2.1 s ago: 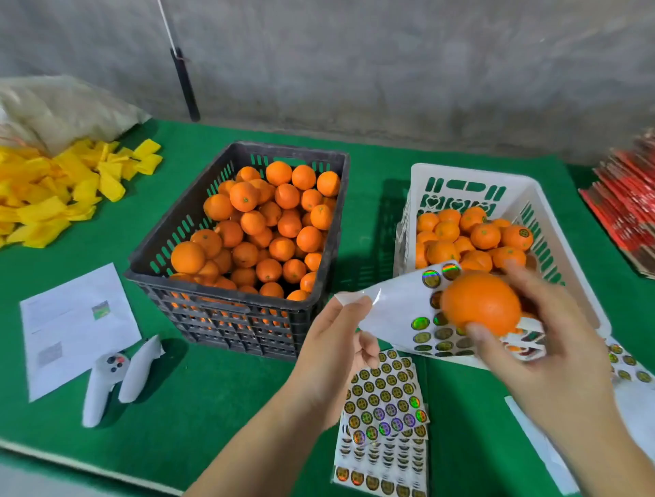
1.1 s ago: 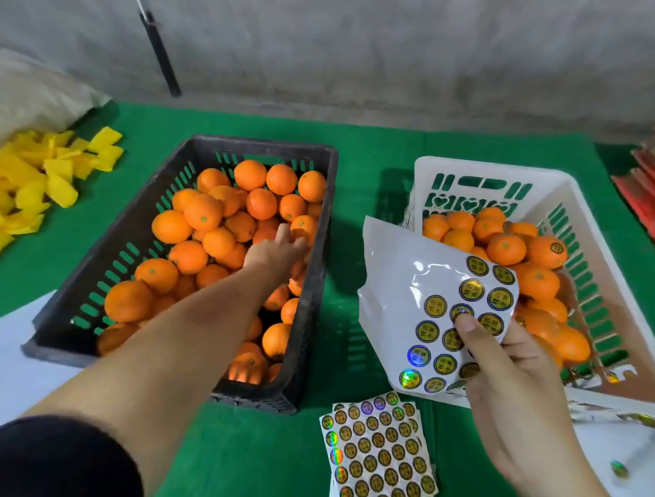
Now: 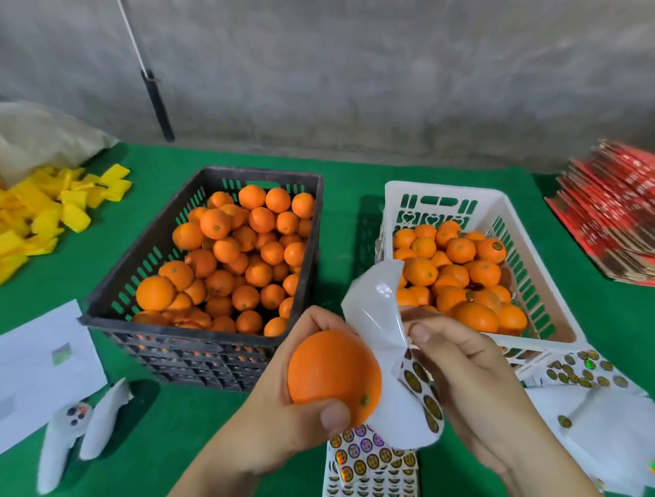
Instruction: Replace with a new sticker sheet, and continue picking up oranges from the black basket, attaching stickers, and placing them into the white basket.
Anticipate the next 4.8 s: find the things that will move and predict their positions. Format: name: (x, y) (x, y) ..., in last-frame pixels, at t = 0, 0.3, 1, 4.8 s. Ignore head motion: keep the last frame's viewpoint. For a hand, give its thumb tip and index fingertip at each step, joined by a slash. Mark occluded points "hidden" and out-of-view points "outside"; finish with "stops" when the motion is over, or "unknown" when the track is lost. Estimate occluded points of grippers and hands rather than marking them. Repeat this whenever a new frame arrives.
orange: (334, 377) (353, 385) (338, 377) hidden
left hand: (362, 388)/(347, 331) (375, 412)/(367, 335) (367, 378)/(371, 331) unknown
right hand: (417, 338)/(391, 328) (421, 338)/(400, 334) (429, 349)/(404, 350) (447, 298)/(428, 305)

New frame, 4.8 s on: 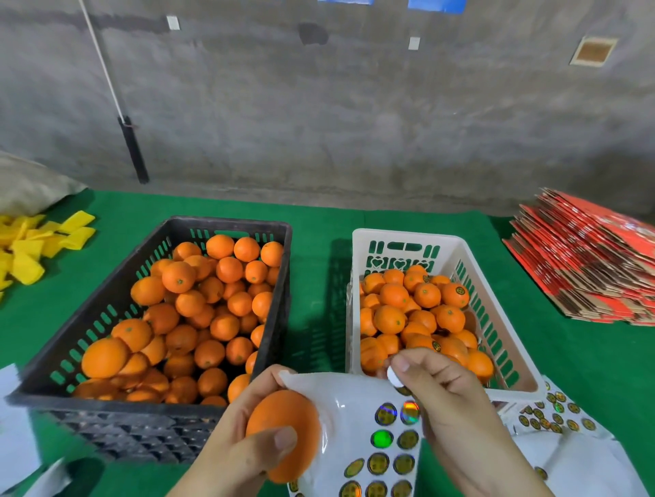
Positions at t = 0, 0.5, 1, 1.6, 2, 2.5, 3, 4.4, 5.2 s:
white sheet of round holographic stickers: hidden (346, 373) (385, 362) (354, 389) (369, 356) (377, 352) (357, 340) (349, 458) (370, 372)
orange: hidden (319, 416) (331, 416) (422, 298) stops
orange: hidden hidden hidden hidden hidden hidden (322, 325) (335, 377) (435, 306)
right hand: (400, 365)/(385, 370) (319, 406)/(319, 393) (313, 458)/(325, 374) (378, 375)/(369, 346) (391, 349)/(387, 330) (402, 347)/(398, 328) (375, 320)/(398, 268) (377, 386)/(354, 364) (412, 334)/(460, 277)

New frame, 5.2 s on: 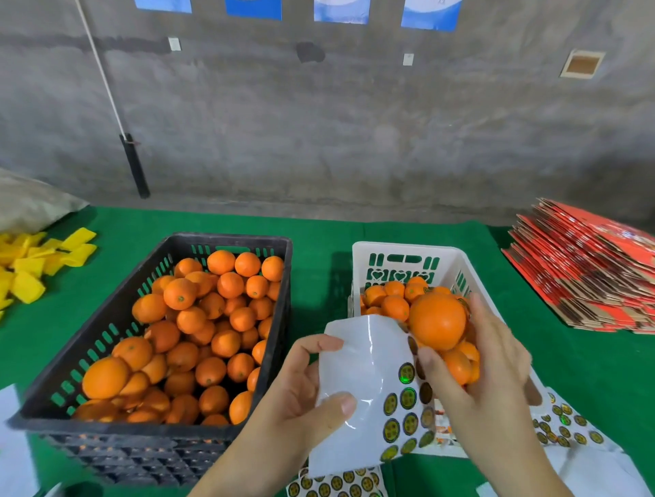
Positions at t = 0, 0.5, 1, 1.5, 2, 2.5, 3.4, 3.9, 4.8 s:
white sheet of round holographic stickers: (374, 391) (381, 386) (366, 382) (358, 384) (362, 418) (368, 403) (357, 419) (330, 354) (328, 337)
orange: (437, 320) (476, 348) stops
orange: hidden hidden hidden (297, 368) (311, 417) (347, 426) (429, 356) (438, 334) (438, 334)
left hand: (356, 399)/(345, 354) (253, 355)/(257, 329) (241, 412)/(247, 388) (308, 363)/(317, 365) outside/(321, 379) (379, 476)/(346, 394) (333, 417)/(335, 386) (291, 334)/(290, 308) (249, 294)/(263, 296)
right hand: (414, 351)/(460, 292) (393, 387)/(393, 355) (383, 383)/(378, 352) (375, 392)/(393, 328) (381, 396)/(377, 373) (435, 367)/(419, 366) (408, 387)/(430, 314) (361, 366)/(349, 345) (359, 353)/(369, 314)

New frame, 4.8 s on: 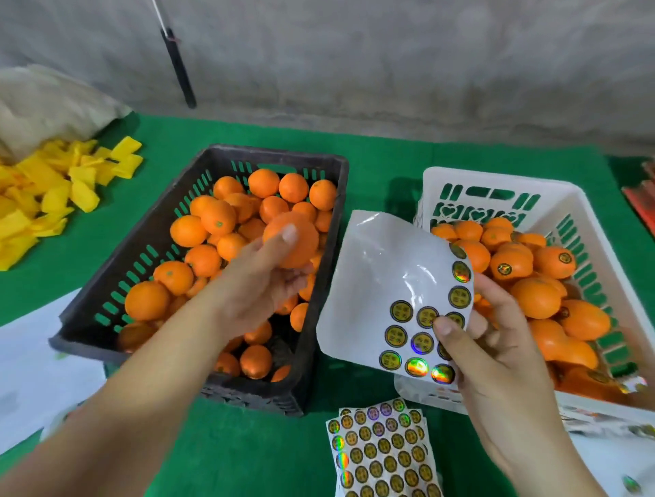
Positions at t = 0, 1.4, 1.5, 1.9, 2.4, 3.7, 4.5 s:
white sheet of round holographic stickers: (397, 299) (435, 370) (426, 361) (417, 350) (410, 351) (424, 308) (424, 315)
orange: (290, 240) outside (375, 491) (383, 470) (378, 441) (461, 417) hidden
left hand: (294, 233)/(312, 234) outside/(392, 425) outside/(394, 420) outside/(398, 404) outside/(395, 382) (373, 372)/(376, 347) (241, 237)/(238, 198)
right hand: (442, 329)/(460, 275) (454, 427)/(446, 406) (448, 419)/(455, 388) (449, 412)/(455, 360) (455, 401)/(451, 372) (450, 494)/(456, 356) (443, 323)/(443, 290)

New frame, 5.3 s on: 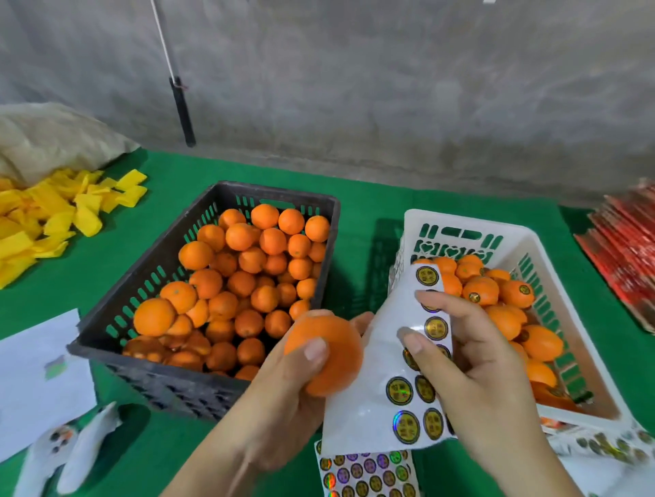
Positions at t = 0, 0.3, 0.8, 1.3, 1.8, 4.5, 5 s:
white sheet of round holographic stickers: (394, 369) (409, 399) (412, 371) (403, 373) (411, 375) (397, 366) (401, 346)
orange: (323, 355) (325, 417) (344, 466) (347, 476) (376, 485) hidden hidden
left hand: (332, 356)/(341, 319) (366, 427)/(343, 349) (392, 489)/(357, 352) (394, 494)/(360, 369) outside/(386, 353) unknown
right hand: (412, 345)/(418, 300) (438, 352)/(437, 311) (470, 369)/(456, 342) (478, 362)/(462, 354) (484, 381)/(468, 379) (422, 387)/(419, 340) (427, 371)/(440, 309)

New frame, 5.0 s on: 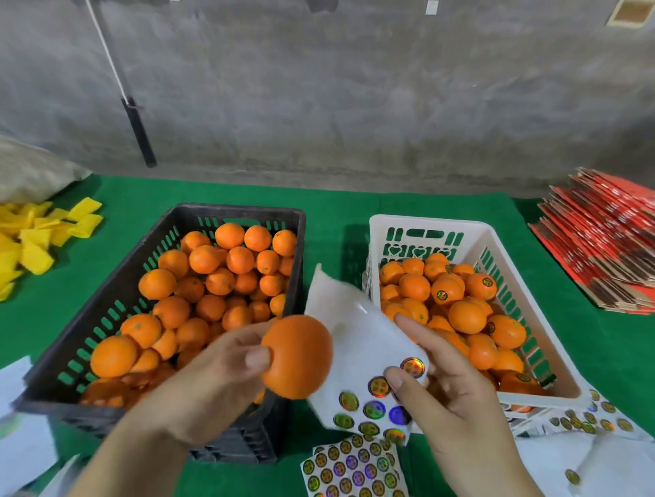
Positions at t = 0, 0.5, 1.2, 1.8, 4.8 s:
white sheet of round holographic stickers: (363, 359) (369, 389) (394, 427) (404, 415) (345, 362)
orange: hidden (313, 424) (333, 431) (346, 444) hidden
right hand: (391, 381)/(398, 317) (460, 404)/(428, 350) (498, 436)/(464, 410) (501, 436)/(466, 406) (378, 387)/(410, 322)

